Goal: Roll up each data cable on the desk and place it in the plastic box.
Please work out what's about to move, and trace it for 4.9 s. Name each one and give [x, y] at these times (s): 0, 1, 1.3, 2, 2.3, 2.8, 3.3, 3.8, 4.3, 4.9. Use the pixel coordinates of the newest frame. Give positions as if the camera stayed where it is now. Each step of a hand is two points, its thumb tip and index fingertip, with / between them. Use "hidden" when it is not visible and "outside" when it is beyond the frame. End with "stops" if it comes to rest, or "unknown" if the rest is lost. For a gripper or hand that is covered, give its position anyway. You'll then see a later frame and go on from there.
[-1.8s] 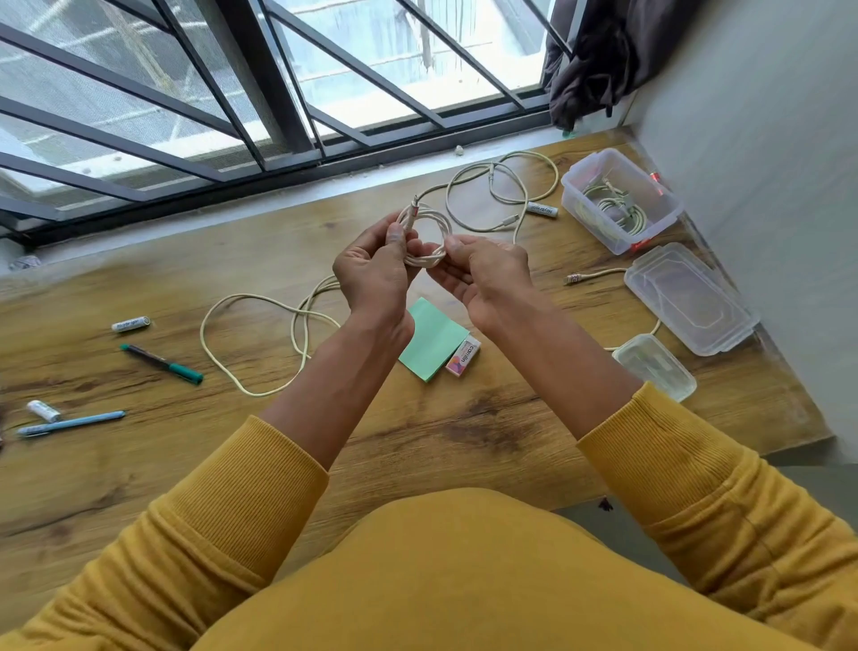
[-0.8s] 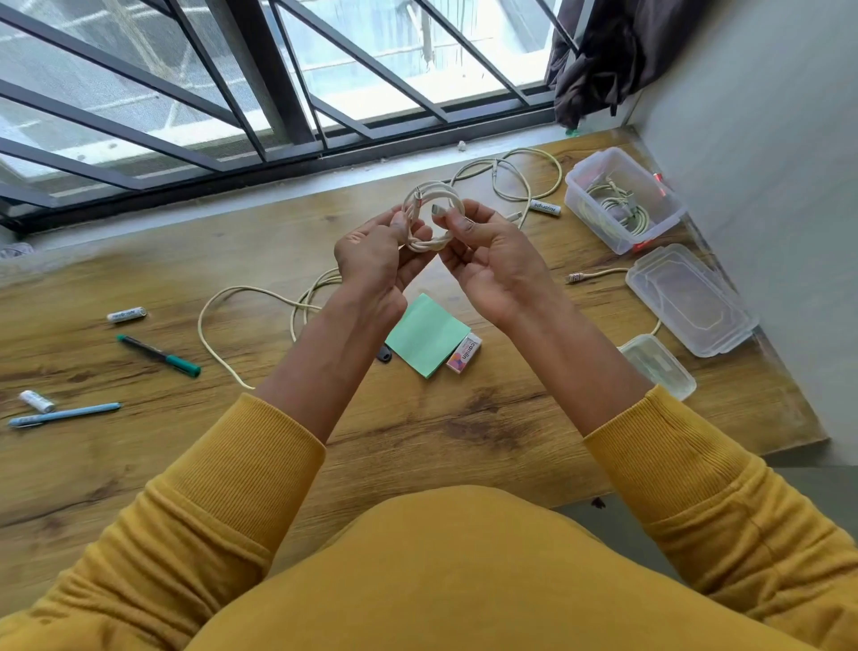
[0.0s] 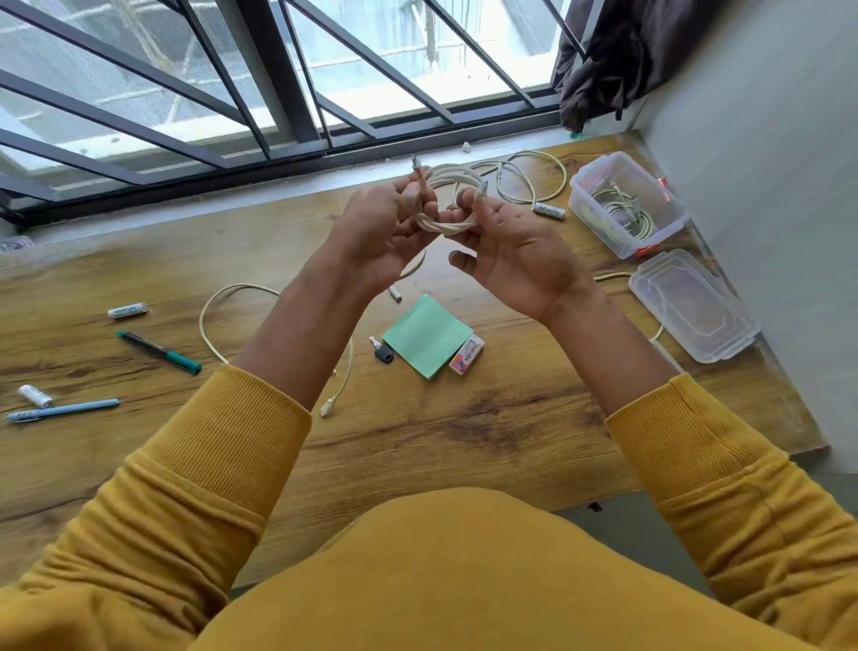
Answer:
white data cable: [449, 199] [450, 224] [456, 225] [482, 232] [506, 234] [600, 192] [621, 202] [613, 192] [610, 199] [610, 199]
left hand: [419, 205]/[435, 183] [434, 204]/[437, 214] [436, 202]/[445, 216] [462, 201]/[477, 217] [493, 200]/[497, 216] [557, 208]/[560, 175] [613, 232]/[611, 195] [595, 229]/[597, 193] [431, 312]/[434, 280] [259, 344]/[273, 306]
right hand: [470, 204]/[456, 207] [468, 209]/[465, 208] [471, 205]/[471, 218] [510, 215]/[508, 222] [528, 216]/[528, 220] [612, 192]/[628, 194] [634, 185]/[638, 190] [644, 187]/[636, 180] [462, 265]/[458, 264] [379, 305]/[376, 294]

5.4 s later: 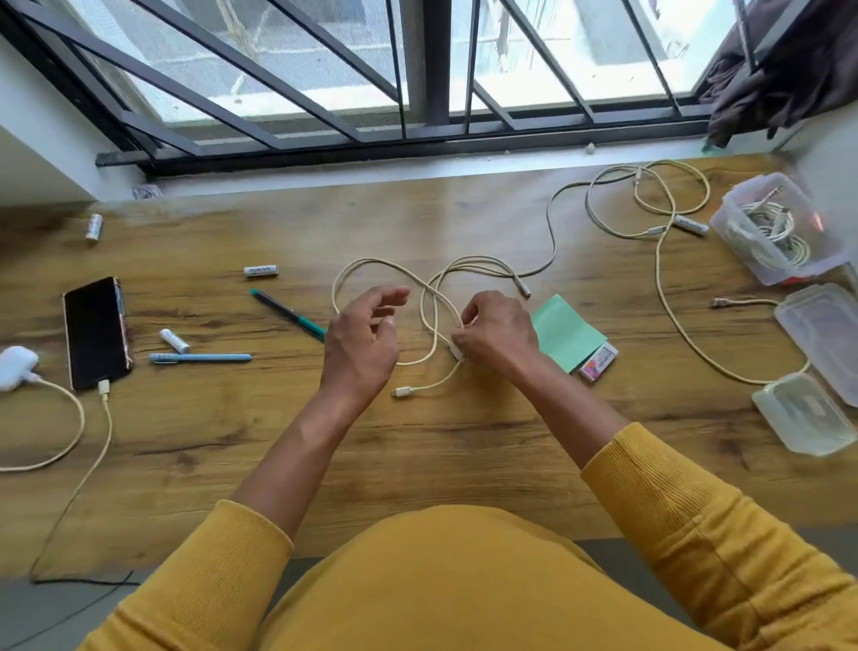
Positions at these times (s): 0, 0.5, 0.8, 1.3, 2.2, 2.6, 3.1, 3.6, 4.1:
beige data cable: [422, 309] [428, 306] [417, 305] [413, 278] [461, 315] [437, 302] [455, 259] [501, 250] [483, 269]
left hand: [385, 315]/[406, 285] [428, 261]/[439, 234] [419, 257]/[433, 237] [397, 229]/[418, 221] [472, 314]/[473, 316] [449, 280]/[431, 288] [428, 257]/[441, 285] [507, 299]/[521, 335] [482, 271]/[471, 277]
right hand: [456, 331]/[462, 324] [445, 262]/[425, 266] [452, 267]/[427, 267] [465, 284]/[430, 296] [491, 281]/[461, 243] [450, 283]/[427, 337] [489, 224]/[438, 238] [499, 200]/[486, 183] [477, 237]/[486, 313]

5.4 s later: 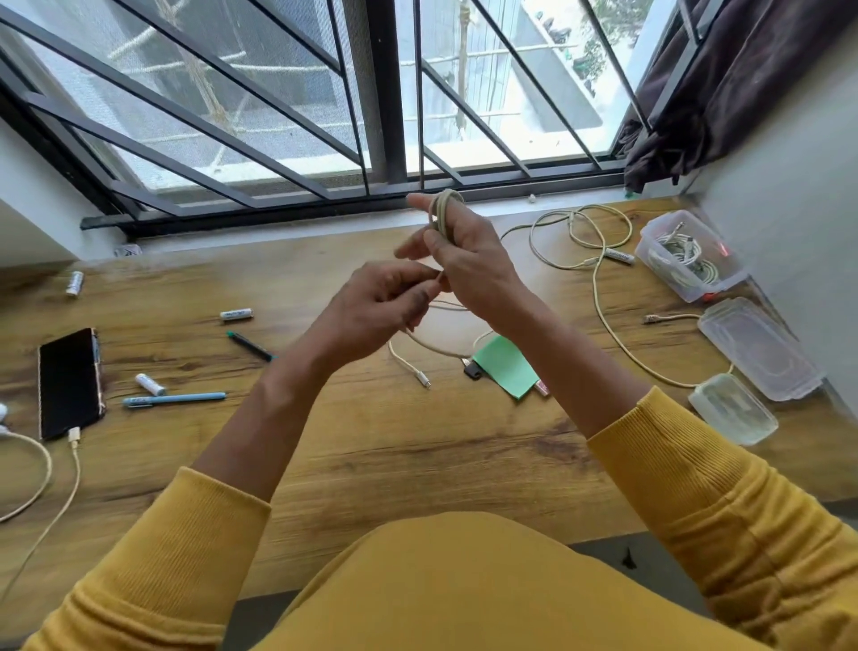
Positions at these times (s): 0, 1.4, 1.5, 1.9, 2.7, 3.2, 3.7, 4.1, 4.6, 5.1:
beige data cable: [442, 224] [444, 195] [452, 179] [459, 201] [418, 276] [412, 281] [408, 296] [410, 243] [438, 234] [443, 235]
left hand: [435, 290]/[446, 298] [400, 226]/[416, 227] [415, 242]/[434, 238] [459, 272]/[455, 284] [389, 228]/[397, 249] [373, 221]/[389, 247] [376, 212]/[389, 236] [375, 227]/[389, 256] [435, 284]/[412, 261] [451, 277]/[440, 270]
right hand: [431, 232]/[410, 200] [445, 169]/[424, 184] [453, 150]/[428, 158] [438, 210]/[436, 224] [404, 273]/[412, 304] [403, 278]/[394, 305] [401, 323]/[386, 333] [409, 263]/[396, 275] [431, 214]/[413, 212] [439, 215]/[421, 211]

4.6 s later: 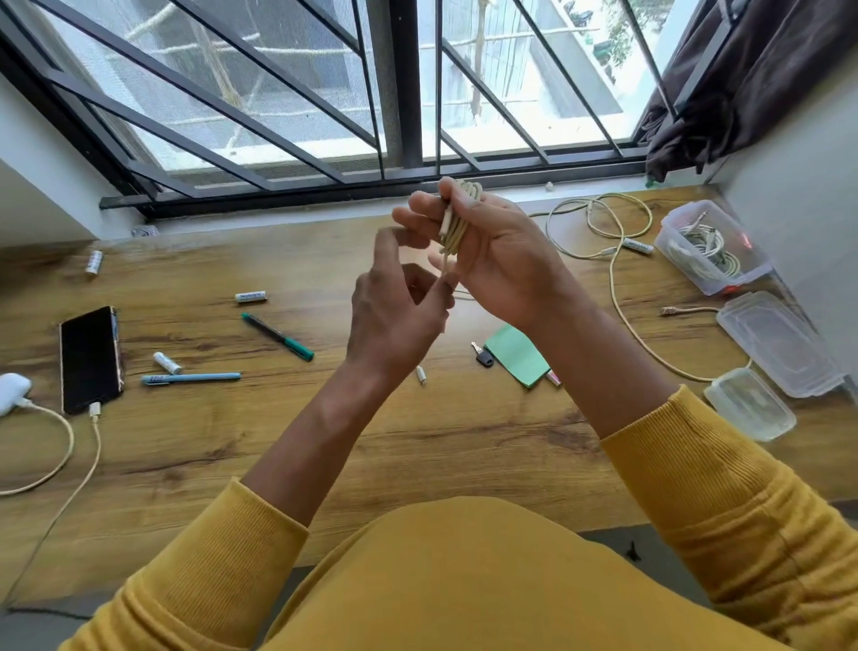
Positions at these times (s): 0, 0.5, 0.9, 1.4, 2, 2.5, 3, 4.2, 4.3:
beige data cable: [457, 217] [461, 219] [451, 223] [440, 238] [428, 255] [422, 251] [412, 263] [414, 283] [421, 287]
left hand: [452, 268]/[429, 245] [469, 261]/[457, 254] [451, 242]/[427, 223] [433, 247]/[419, 244] [430, 270]/[420, 258] [417, 264]/[408, 254] [405, 264]/[405, 283] [394, 270]/[398, 279] [402, 276]/[407, 282]
right hand: [450, 197]/[432, 194] [458, 198]/[440, 193] [445, 193]/[434, 191] [435, 210]/[429, 209] [427, 230]/[414, 231] [434, 230]/[401, 229] [408, 246]/[388, 252] [429, 240]/[409, 279] [423, 244]/[408, 275]

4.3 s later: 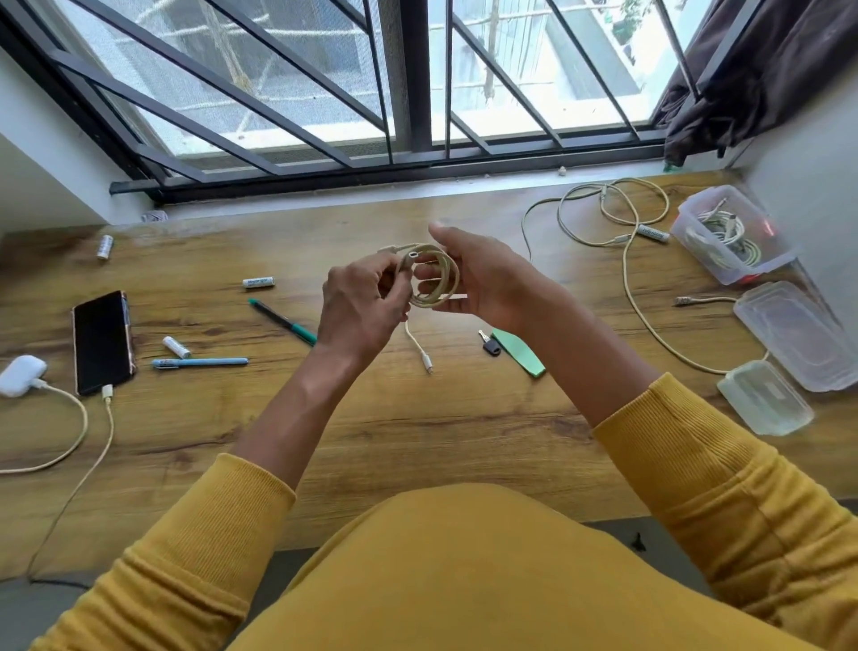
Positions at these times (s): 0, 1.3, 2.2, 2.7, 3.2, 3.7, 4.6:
beige data cable: [428, 274] [458, 258] [455, 256] [436, 256] [454, 257] [443, 256] [438, 247]
left hand: [408, 262]/[413, 269] [407, 251]/[407, 251] [453, 274]/[457, 265] [448, 249]/[441, 260] [448, 238]/[438, 233] [405, 206]/[398, 214] [418, 248]/[419, 260]
right hand: [430, 229]/[414, 261] [486, 213]/[472, 237] [474, 206]/[462, 233] [456, 211]/[444, 237] [480, 205]/[471, 230] [464, 208]/[458, 236] [459, 189]/[455, 217]

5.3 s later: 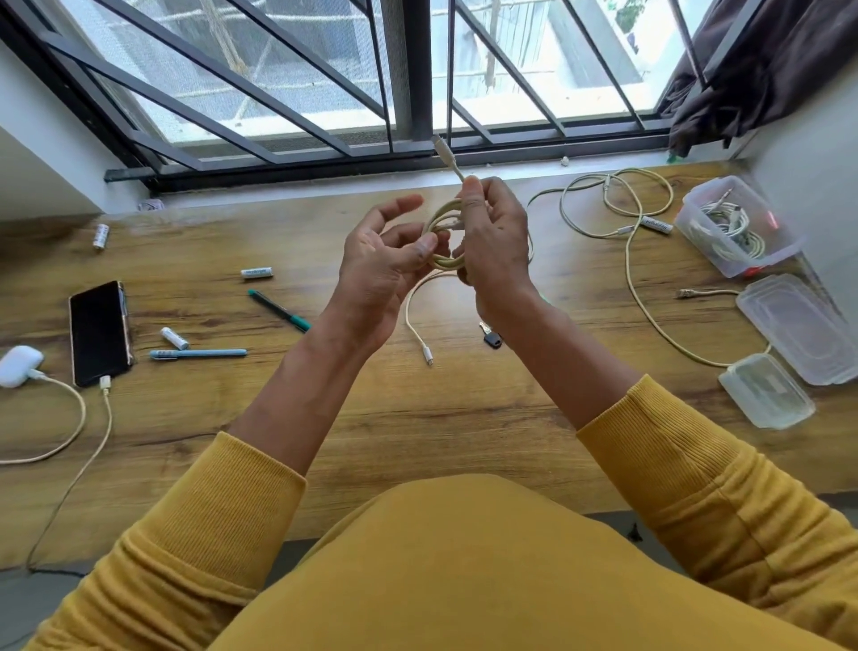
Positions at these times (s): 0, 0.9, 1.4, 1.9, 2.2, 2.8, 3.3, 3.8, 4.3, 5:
beige data cable: [448, 236] [430, 244] [426, 231] [411, 238] [429, 254] [423, 249] [423, 251] [414, 257] [405, 266] [429, 271]
left hand: [433, 249]/[424, 210] [434, 233]/[424, 212] [412, 208]/[410, 191] [395, 211]/[393, 198] [417, 226]/[417, 215] [415, 232]/[411, 220] [425, 229]/[427, 232] [401, 235]/[405, 239] [403, 240]/[406, 232] [431, 248]/[437, 239]
right hand: [474, 183]/[463, 211] [455, 199]/[441, 223] [447, 210]/[430, 206] [460, 224]/[448, 223] [461, 221]/[454, 218] [427, 242]/[428, 217] [438, 235]/[432, 232] [418, 247]/[422, 233] [425, 246]/[419, 241] [435, 255]/[437, 251]

